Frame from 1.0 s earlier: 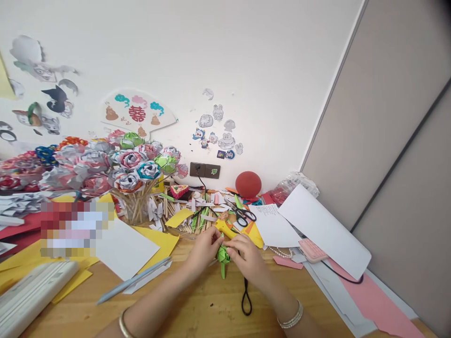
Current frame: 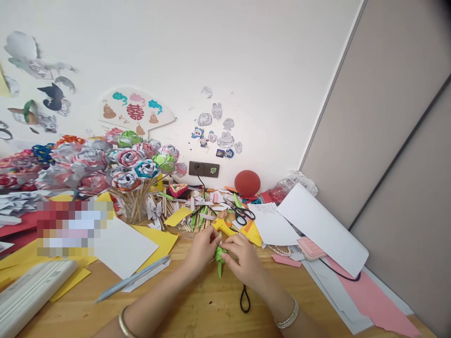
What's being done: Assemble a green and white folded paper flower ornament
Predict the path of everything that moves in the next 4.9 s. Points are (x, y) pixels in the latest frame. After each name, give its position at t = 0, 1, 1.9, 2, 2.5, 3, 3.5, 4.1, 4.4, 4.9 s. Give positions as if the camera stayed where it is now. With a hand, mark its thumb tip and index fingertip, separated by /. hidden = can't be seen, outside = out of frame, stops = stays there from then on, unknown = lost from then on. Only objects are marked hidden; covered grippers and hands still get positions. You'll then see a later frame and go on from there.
green and white folded paper flower: (219, 255) (221, 247) (231, 247) (231, 247) (231, 248) (229, 260) (228, 263) stops
left hand: (219, 237)/(218, 242) (220, 230)/(218, 236) (230, 241)/(233, 235) (230, 240)/(233, 236) (227, 241)/(229, 238) (230, 247)/(228, 246) (230, 251)/(226, 250) (227, 251)/(221, 250) (228, 244)/(226, 248) (230, 245)/(221, 247)
right hand: (222, 253)/(216, 249) (230, 240)/(230, 237) (236, 239)/(234, 234) (236, 238)/(234, 235) (233, 240)/(233, 238) (230, 246)/(233, 242) (227, 250)/(234, 248) (229, 249)/(231, 249) (229, 248)/(228, 244) (228, 251)/(225, 259)

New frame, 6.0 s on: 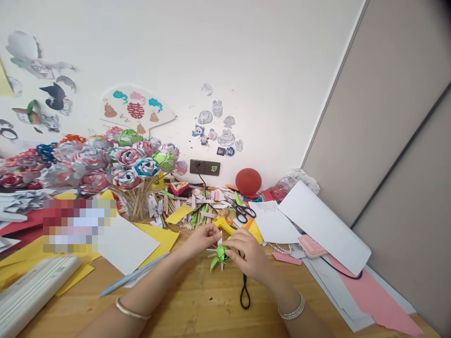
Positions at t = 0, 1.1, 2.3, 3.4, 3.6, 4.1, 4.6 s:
green and white folded paper flower: (221, 254) (231, 246) (229, 261) (230, 262) (227, 258) (225, 256) (224, 252)
left hand: (226, 234)/(219, 237) (231, 238)/(233, 234) (232, 248)/(227, 245) (231, 245)/(224, 248) (231, 242)/(225, 245) (227, 238)/(222, 241) (223, 235)/(222, 238)
right hand: (227, 250)/(220, 246) (236, 237)/(233, 232) (229, 248)/(233, 246) (230, 248)/(227, 252) (230, 248)/(226, 248) (229, 245)/(223, 248) (227, 244)/(222, 244)

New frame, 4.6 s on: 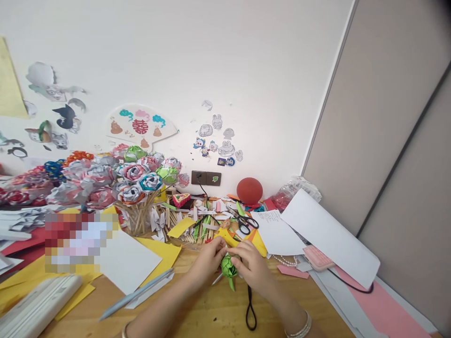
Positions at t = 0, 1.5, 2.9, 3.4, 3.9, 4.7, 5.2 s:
green and white folded paper flower: (228, 268) (239, 259) (234, 277) (235, 275) (232, 270) (229, 265) (225, 265)
left hand: (227, 249)/(225, 252) (234, 248)/(230, 250) (236, 262)/(231, 263) (234, 260)/(230, 263) (234, 253)/(228, 259) (226, 246)/(226, 253) (224, 246)/(224, 253)
right hand: (231, 259)/(225, 259) (241, 246)/(241, 240) (233, 261)/(236, 257) (236, 263)/(235, 261) (235, 261)/(232, 264) (232, 261)/(227, 261) (229, 263)/(223, 259)

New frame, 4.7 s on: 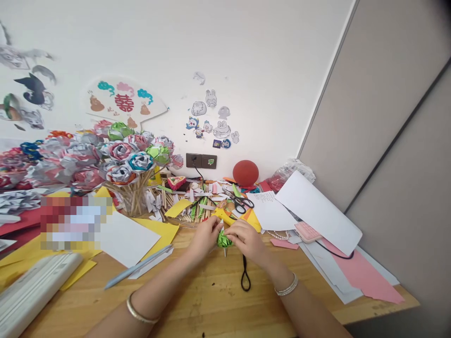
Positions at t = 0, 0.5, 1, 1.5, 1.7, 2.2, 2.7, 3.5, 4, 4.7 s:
green and white folded paper flower: (224, 239) (221, 240) (222, 232) (222, 234) (223, 233) (227, 228) (227, 234) (228, 225) (228, 239) (229, 237)
left hand: (221, 224)/(221, 230) (219, 223)/(219, 230) (219, 218)/(218, 225) (218, 222)/(219, 228) (216, 221)/(219, 224) (223, 227)/(227, 225) (219, 231)/(226, 221) (223, 234)/(230, 229) (229, 226)/(231, 224) (229, 227)/(228, 227)
right hand: (227, 236)/(222, 236) (224, 237)/(218, 235) (229, 232)/(226, 217) (219, 241)/(217, 221) (222, 235)/(219, 219) (228, 229)/(225, 217) (228, 245)/(227, 219) (234, 224)/(233, 214) (232, 225)/(231, 218) (232, 228)/(231, 225)

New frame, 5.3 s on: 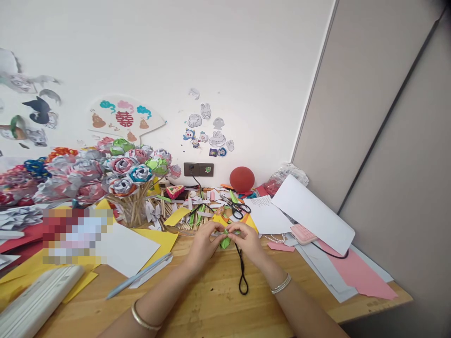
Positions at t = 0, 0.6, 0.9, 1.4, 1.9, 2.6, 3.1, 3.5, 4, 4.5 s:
green and white folded paper flower: (225, 240) (231, 250) (231, 254) (230, 253) (229, 255) (226, 256) (226, 255) (226, 254) (225, 253) (232, 235)
left hand: (225, 234)/(225, 232) (230, 238)/(225, 241) (229, 242)/(224, 244) (227, 243)/(225, 244) (227, 234)/(226, 241) (225, 241)/(221, 242) (225, 239)/(220, 240) (225, 238)/(220, 240) (223, 236)/(218, 238) (229, 238)/(222, 244)
right hand: (229, 234)/(228, 234) (228, 235)/(230, 236) (226, 241)/(229, 239) (229, 242)/(230, 240) (229, 243)/(228, 242) (228, 246)/(222, 249) (230, 246)/(221, 246) (234, 248)/(220, 247) (227, 267)/(217, 248) (229, 238)/(227, 229)

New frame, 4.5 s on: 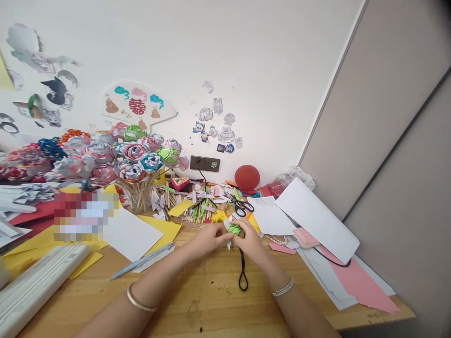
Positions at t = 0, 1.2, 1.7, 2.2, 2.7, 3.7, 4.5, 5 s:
right hand: (232, 233)/(230, 224) (232, 231)/(230, 224) (232, 232)/(232, 223) (233, 228)/(233, 220) (233, 230)/(232, 221) (234, 227)/(232, 221) (236, 222)/(233, 220) (231, 231)/(231, 219)

